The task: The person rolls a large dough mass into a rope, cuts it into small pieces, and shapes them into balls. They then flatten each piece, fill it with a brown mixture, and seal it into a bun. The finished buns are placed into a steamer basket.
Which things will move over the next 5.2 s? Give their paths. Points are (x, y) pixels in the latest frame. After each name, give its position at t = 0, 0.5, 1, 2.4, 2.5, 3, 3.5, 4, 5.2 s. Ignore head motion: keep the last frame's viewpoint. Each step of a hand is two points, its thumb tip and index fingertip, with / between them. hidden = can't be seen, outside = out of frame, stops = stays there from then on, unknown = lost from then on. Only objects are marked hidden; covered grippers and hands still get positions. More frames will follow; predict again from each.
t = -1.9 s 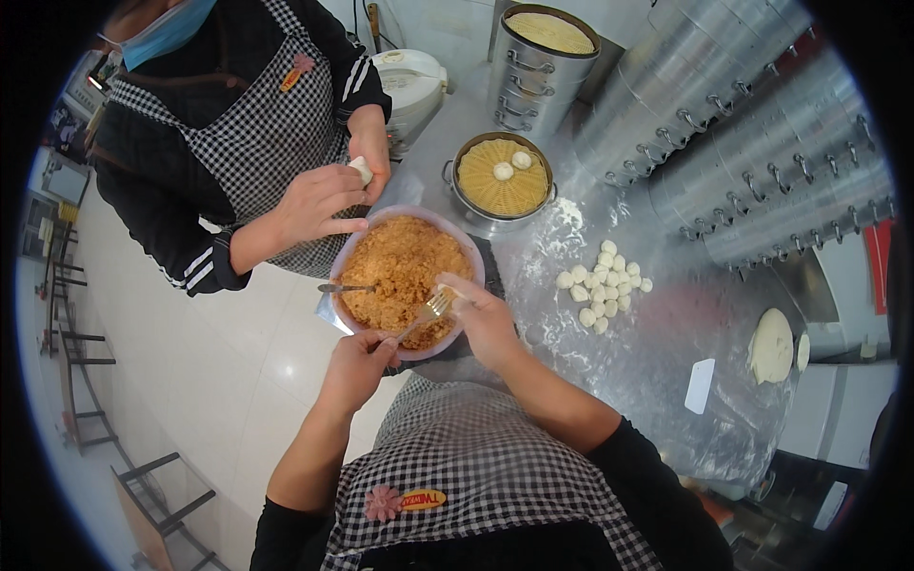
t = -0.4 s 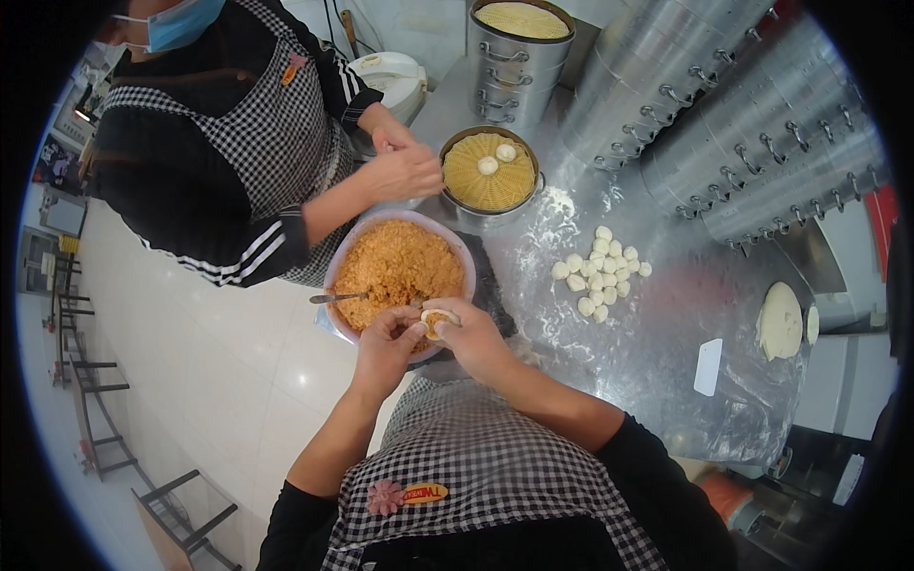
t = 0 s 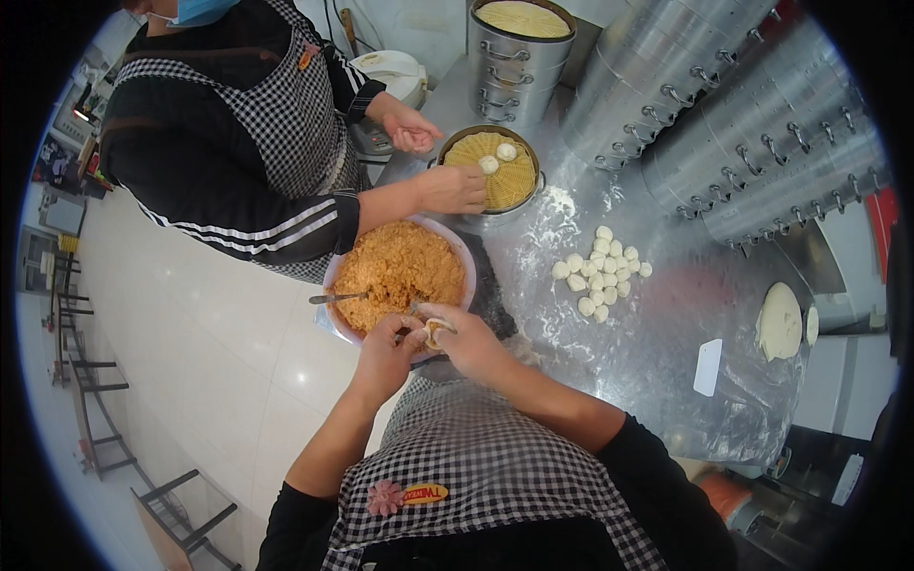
white filled dough bun: (437, 333) (432, 350) (434, 347) (430, 362) (430, 363) (423, 371) (431, 373) (495, 331) (530, 165)
white filled dough bun: (576, 283) (576, 283) (576, 283) (576, 283) (576, 283) (576, 283) (576, 283) (576, 283) (525, 314)
left hand: (422, 334)/(422, 332) (424, 351)/(421, 344) (418, 349)/(417, 343) (411, 360)/(413, 352) (410, 361)/(413, 352) (408, 373)/(411, 350) (419, 372)/(421, 350) (494, 320)/(504, 301) (549, 317)/(546, 299)
right hand: (435, 330)/(421, 307) (428, 348)/(418, 306) (426, 349)/(415, 329) (418, 323)/(407, 357) (418, 320)/(408, 357) (412, 318)/(398, 360) (416, 328)/(398, 357) (496, 309)/(477, 325) (547, 308)/(540, 306)

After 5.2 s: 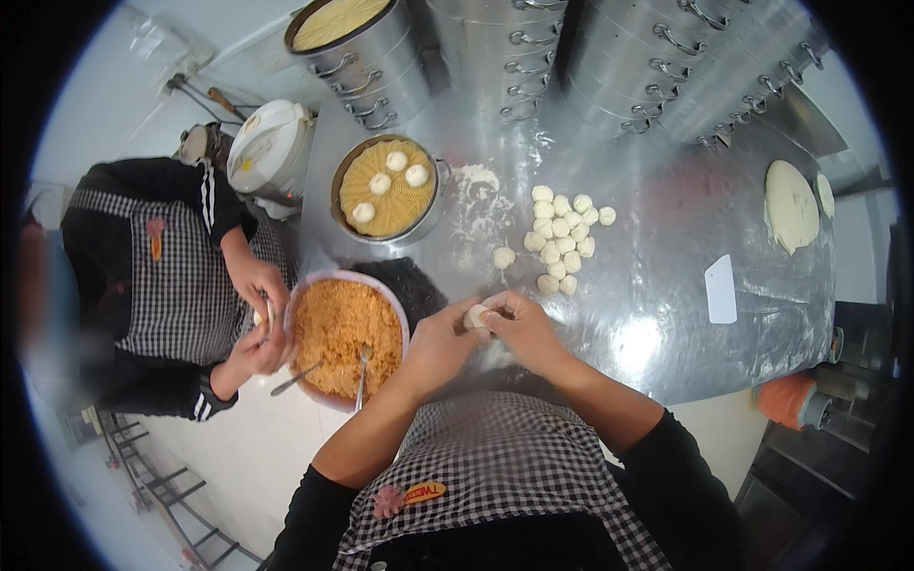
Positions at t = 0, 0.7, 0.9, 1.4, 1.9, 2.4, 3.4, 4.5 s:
metal fork: (361, 377) (361, 377) (367, 369) (374, 379) (381, 388) (361, 376) (350, 366) (366, 370)
white filled dough bun: (478, 318) (432, 395) (519, 337) (524, 339) (479, 300) (401, 323) (386, 330) (393, 333)
left hand: (485, 328)/(481, 307) (394, 413)/(399, 411) (369, 395)/(364, 392) (365, 397)/(360, 379) (375, 406)/(379, 400) (351, 401)/(356, 397) (336, 408)/(341, 398) (376, 364)/(383, 360)
right hand: (485, 316)/(483, 311) (436, 393)/(433, 385) (519, 339)/(513, 327) (532, 340)/(518, 331) (484, 306)/(467, 296) (392, 344)/(381, 324) (385, 332)/(369, 315) (389, 337)/(374, 324)

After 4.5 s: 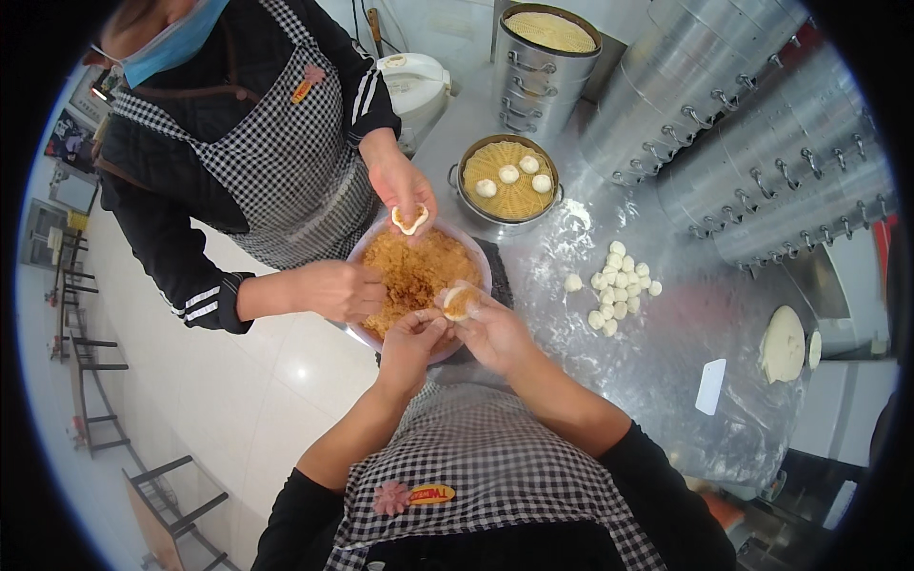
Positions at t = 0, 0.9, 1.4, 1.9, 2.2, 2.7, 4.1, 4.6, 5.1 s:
white filled dough bun: (458, 301) (453, 324) (451, 338) (454, 338) (457, 334) (453, 342) (466, 340) (468, 337) (474, 326)
left hand: (439, 319)/(446, 318) (435, 330)/(437, 326) (443, 339)/(445, 335) (442, 342)/(445, 335) (447, 342)/(444, 335) (446, 348)/(445, 342) (452, 339)/(458, 314) (457, 334)/(464, 312) (461, 326)/(469, 310)
right hand: (468, 299)/(453, 283) (453, 329)/(443, 308) (449, 332)/(439, 310) (453, 334)/(440, 307) (451, 335)/(434, 322) (443, 345)/(433, 320) (463, 295)/(440, 325) (460, 299)/(439, 325) (470, 291)/(452, 311)

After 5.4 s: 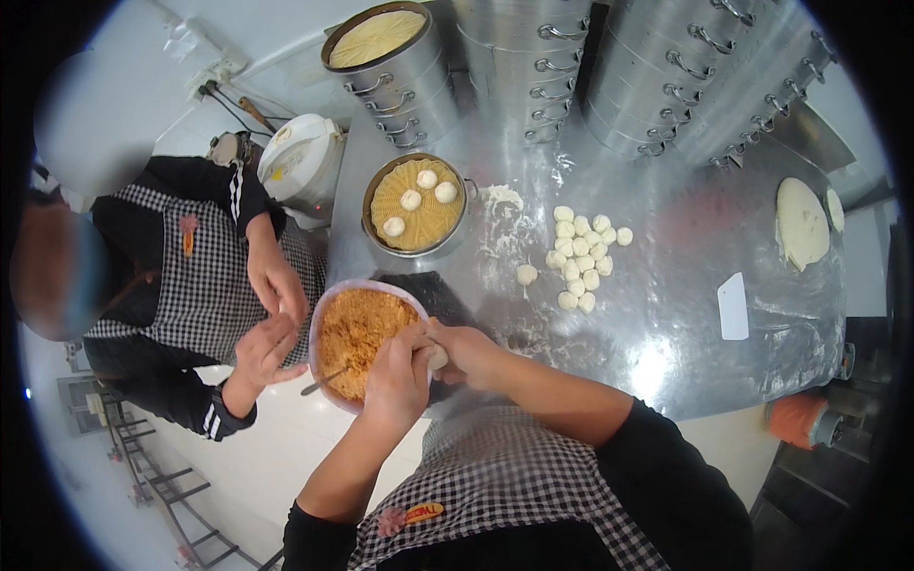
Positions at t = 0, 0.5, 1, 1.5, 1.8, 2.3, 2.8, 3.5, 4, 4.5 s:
white filled dough bun: (433, 357) (436, 214) (435, 213) hidden hidden hidden hidden hidden hidden hidden
left hand: (423, 351)/(421, 331) (424, 214)/(412, 195) (421, 241)/(418, 222) (421, 379)/(419, 358) (563, 463)/(569, 451) (716, 543)/(719, 536) (803, 520)/(803, 515) unknown
right hand: (431, 319)/(419, 349) (498, 306)/(485, 318) (428, 375)/(431, 360) (572, 397)/(585, 377) (655, 522)/(656, 510) outside (748, 569)/(745, 565) unknown

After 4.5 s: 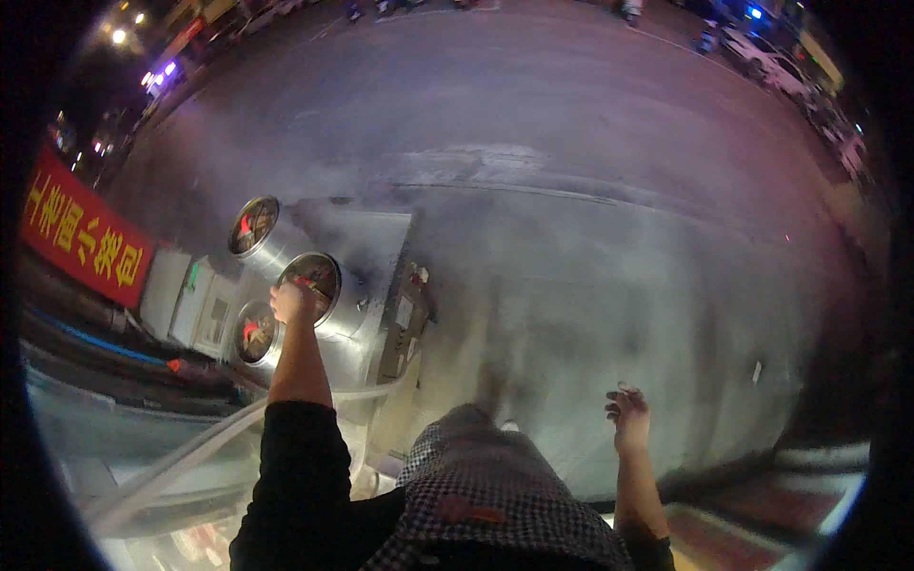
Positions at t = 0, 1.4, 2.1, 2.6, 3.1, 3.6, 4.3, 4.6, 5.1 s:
clear plastic door curtain: (214, 457) (205, 426) (205, 426) (205, 426) (205, 426) (217, 295) (217, 284) (242, 228) (302, 162)
steamer lid with red handle: (310, 287) (459, 524) (310, 385) (298, 275) (291, 136) (291, 136) hidden hidden hidden
metal steamer basket of cooked buns: (326, 305) (333, 310) (315, 262) (324, 185) (323, 156) (328, 128) (336, 203) (352, 256) (341, 274)
left hand: (305, 286)/(289, 284) (471, 545)/(485, 552) (348, 424)/(337, 427) (310, 267)/(316, 275) (357, 217)/(360, 230) (413, 138)/(416, 144) (438, 241)/(432, 243) (427, 308)/(424, 317) (408, 363)/(409, 380)
right hand: (621, 394)/(621, 386) (381, 313)/(390, 309) (373, 251)/(371, 248) (381, 157)/(382, 162) (319, 168)/(319, 183) (311, 203)/(320, 219) (297, 240)/(300, 248) (308, 255)/(306, 265) (338, 263)/(337, 270)

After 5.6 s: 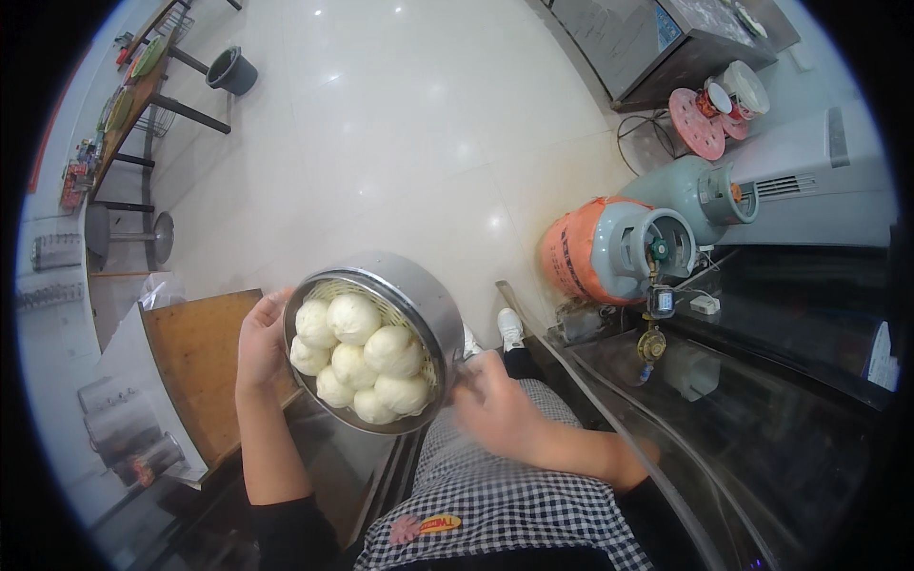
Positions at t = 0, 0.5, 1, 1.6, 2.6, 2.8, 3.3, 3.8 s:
clear plastic door curtain: (621, 421) (677, 458) hidden hidden hidden hidden hidden hidden
metal steamer basket of cooked buns: (368, 347) (351, 308) (279, 182) (153, 191) (129, 356) (127, 353) stops
left hand: (296, 306)/(300, 292) (269, 306)/(275, 297) (201, 276)/(205, 277) (138, 268)/(142, 267) (114, 361)/(112, 364) (114, 346)/(114, 348) (107, 348)/(112, 354) (109, 355)/(112, 359)
right hand: (456, 390)/(465, 374) (447, 304)/(447, 293) (362, 103)/(354, 104) (171, 131)/(176, 132) (130, 329)/(132, 323) (129, 328)/(130, 323) (119, 333)/(121, 325) (122, 329)/(122, 323)

